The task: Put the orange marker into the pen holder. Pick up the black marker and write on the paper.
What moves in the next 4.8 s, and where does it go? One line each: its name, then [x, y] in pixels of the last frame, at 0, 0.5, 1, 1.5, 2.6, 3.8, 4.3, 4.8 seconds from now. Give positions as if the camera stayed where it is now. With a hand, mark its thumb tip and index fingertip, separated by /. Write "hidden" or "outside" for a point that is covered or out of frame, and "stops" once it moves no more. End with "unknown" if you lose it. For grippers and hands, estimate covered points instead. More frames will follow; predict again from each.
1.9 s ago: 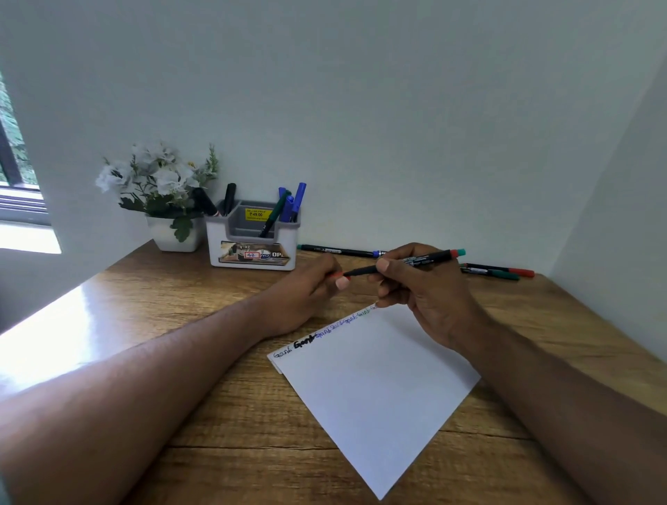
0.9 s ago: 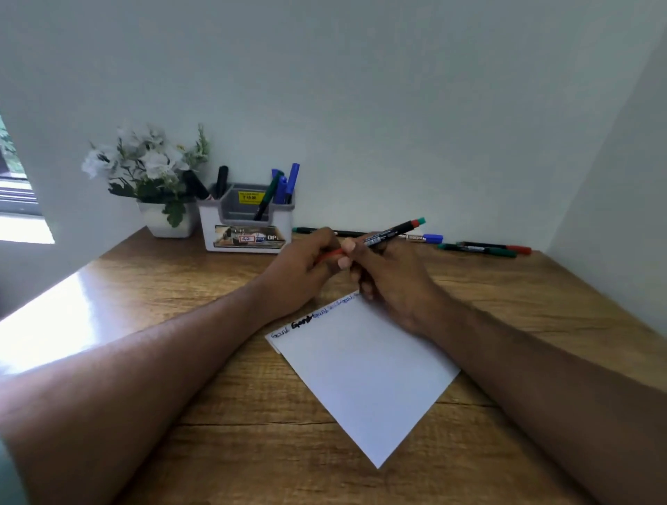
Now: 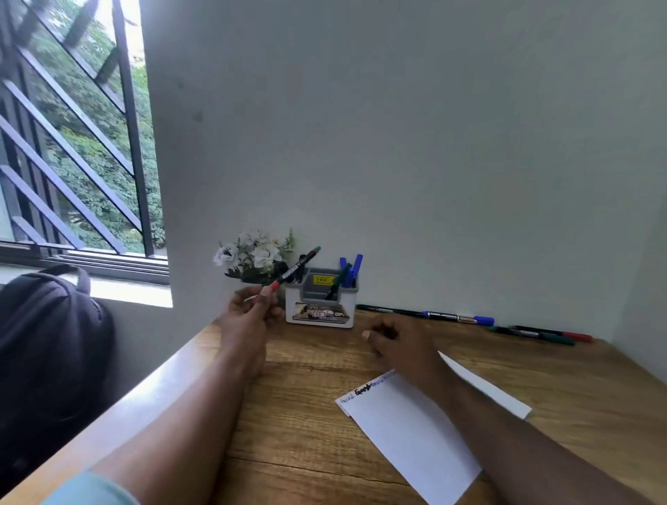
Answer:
orange-capped marker: [293, 270] [288, 279] [307, 278] stops
black marker: [390, 310] [390, 310] [390, 310] [380, 310] [427, 294] [466, 322] [462, 326] [461, 326]
left hand: [268, 289]/[265, 289] [268, 273]/[262, 265] [299, 278]/[293, 249] [368, 313]/[377, 294] [402, 319]/[394, 313] [416, 355]/[401, 346] [417, 365]/[400, 350] [417, 365]/[397, 359]
right hand: [364, 334]/[361, 334] [319, 344]/[316, 335] [315, 349]/[312, 341] [388, 293]/[386, 289] [420, 304]/[424, 295] [433, 335]/[433, 340] [431, 343]/[431, 347] [432, 345]/[431, 350]

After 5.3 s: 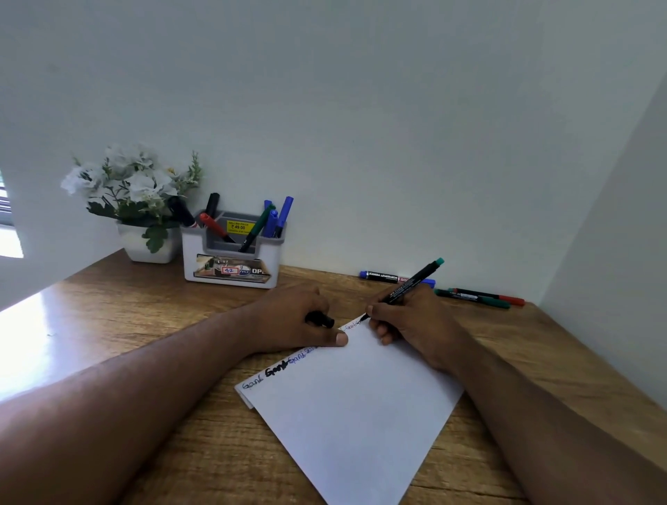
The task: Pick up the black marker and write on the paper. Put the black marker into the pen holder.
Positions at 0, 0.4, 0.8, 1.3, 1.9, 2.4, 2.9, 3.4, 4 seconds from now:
black marker: [405, 287] [407, 287] [408, 286] [411, 285] [436, 280] [399, 282] [398, 282] [372, 289] [351, 205]
left hand: [348, 337]/[322, 329] [348, 337]/[316, 333] [346, 335]/[310, 330] [347, 337]/[311, 331] [350, 327]/[317, 330] [337, 290]/[332, 300] [334, 296]/[332, 301] [331, 303]/[335, 310] [290, 277]/[285, 257]
right hand: [371, 309]/[368, 315] [372, 309]/[369, 313] [372, 308]/[371, 313] [377, 306]/[374, 313] [395, 279]/[385, 286] [367, 281]/[371, 282] [366, 282]/[369, 285] [337, 294]/[337, 296] [320, 224]/[314, 222]

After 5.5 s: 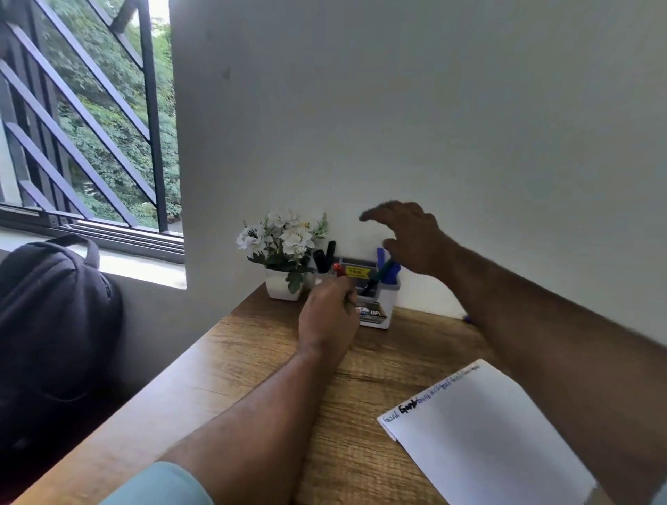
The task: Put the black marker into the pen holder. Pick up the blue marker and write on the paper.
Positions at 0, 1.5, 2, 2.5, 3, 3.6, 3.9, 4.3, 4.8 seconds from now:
thick blue permanent marker: hidden [521, 357] [616, 331] [577, 348] [527, 381] [493, 423] [495, 421] [502, 418] [500, 417]
white sheet of paper: [490, 443] [490, 443] [490, 443] [490, 443] [510, 454] [522, 481] stops
left hand: [343, 299]/[357, 299] [459, 351]/[472, 346] [415, 317]/[431, 328] [471, 398]/[481, 386] [450, 399]/[464, 384] [438, 384]/[458, 381] [440, 384]/[464, 385] [440, 385]/[463, 387] [439, 385]/[461, 390]
right hand: [395, 244]/[363, 217] [471, 336]/[463, 345] [583, 289]/[548, 303] [514, 332]/[507, 339] [468, 353]/[471, 367] [431, 397]/[433, 412] [432, 400]/[434, 411] [435, 393]/[437, 408] [432, 393]/[439, 408]

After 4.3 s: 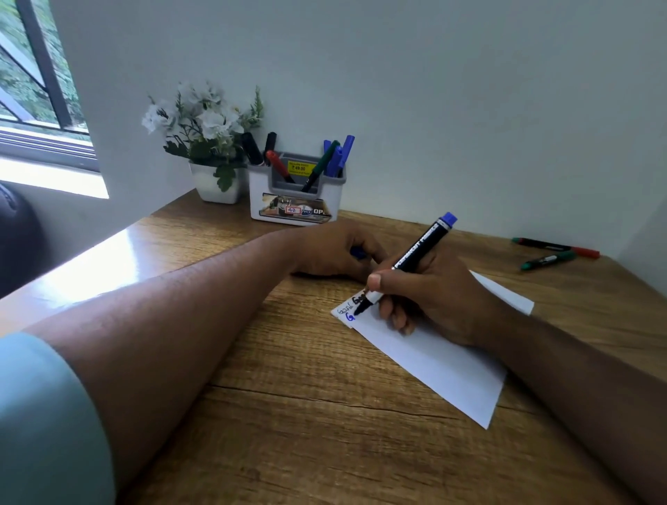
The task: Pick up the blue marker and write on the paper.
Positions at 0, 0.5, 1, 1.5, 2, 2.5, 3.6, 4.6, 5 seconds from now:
thick blue permanent marker: [406, 262] [405, 262] [408, 260] [408, 256] [413, 253] [405, 257] [430, 228] [421, 217] [386, 93]
left hand: [379, 277]/[399, 274] [378, 276]/[397, 277] [377, 276]/[396, 278] [380, 279]/[397, 277] [377, 280]/[395, 277] [374, 282]/[392, 282] [390, 213]/[415, 216] [345, 201]/[354, 194] [330, 203]/[340, 196]
right hand: [367, 279]/[368, 293] [365, 279]/[370, 293] [368, 276]/[373, 291] [369, 272]/[376, 288] [377, 267]/[380, 288] [367, 270]/[375, 289] [393, 236]/[397, 228] [423, 191]/[428, 198] [402, 77]/[410, 72]

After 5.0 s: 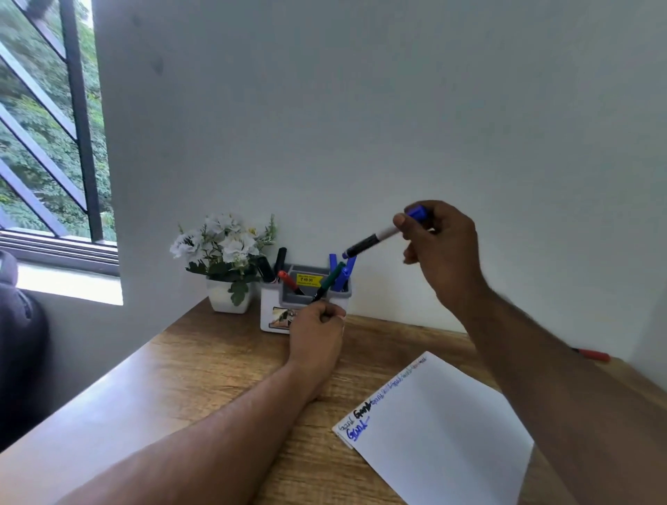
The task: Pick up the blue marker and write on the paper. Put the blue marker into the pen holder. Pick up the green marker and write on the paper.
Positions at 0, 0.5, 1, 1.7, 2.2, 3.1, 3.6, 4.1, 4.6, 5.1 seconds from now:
thick blue permanent marker: [386, 233] [350, 231] [342, 251] [342, 266] stops
green marker: hidden hidden hidden [546, 376] [496, 345] [486, 361] [490, 391] [434, 388] stops
left hand: [337, 317]/[347, 311] [343, 315]/[353, 313] [349, 319]/[358, 315] [395, 345]/[396, 352] [402, 344]/[400, 333] [407, 336]/[394, 359] [378, 438]/[395, 423] [375, 443]/[398, 429] stops
right hand: [397, 217]/[404, 212] [365, 216]/[364, 212] [355, 241]/[333, 209] [587, 396]/[535, 370] [501, 351]/[498, 346] [459, 341]/[432, 353] [432, 403]/[438, 408] [387, 418]/[388, 436] [383, 429]/[384, 449] [386, 424]/[389, 442]

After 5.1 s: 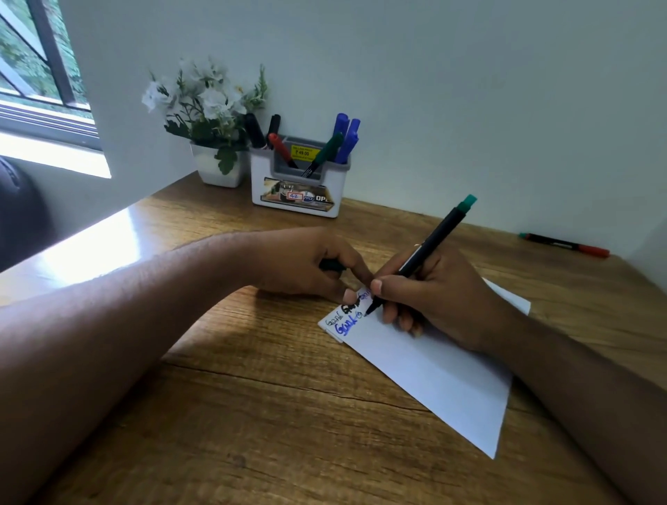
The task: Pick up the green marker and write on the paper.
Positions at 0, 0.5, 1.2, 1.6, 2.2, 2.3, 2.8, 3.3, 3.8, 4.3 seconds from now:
green marker: [422, 254] [423, 252] [424, 247] [423, 255] [426, 251] [426, 251] [464, 227] [446, 232] [412, 244] [435, 230]
left hand: [359, 298]/[382, 287] [357, 299]/[379, 287] [359, 300]/[382, 289] [360, 299]/[382, 291] [360, 300]/[382, 287] [361, 301]/[386, 287] [377, 247]/[382, 237] [376, 245]/[368, 253] [374, 213]/[389, 231] [335, 195]/[353, 185]
right hand: [371, 281]/[372, 296] [373, 280]/[373, 294] [376, 274]/[377, 290] [371, 279]/[371, 295] [374, 271]/[373, 288] [374, 271]/[374, 286] [403, 235]/[423, 230] [413, 233]/[419, 229] [372, 253]/[378, 243] [391, 232]/[389, 222]

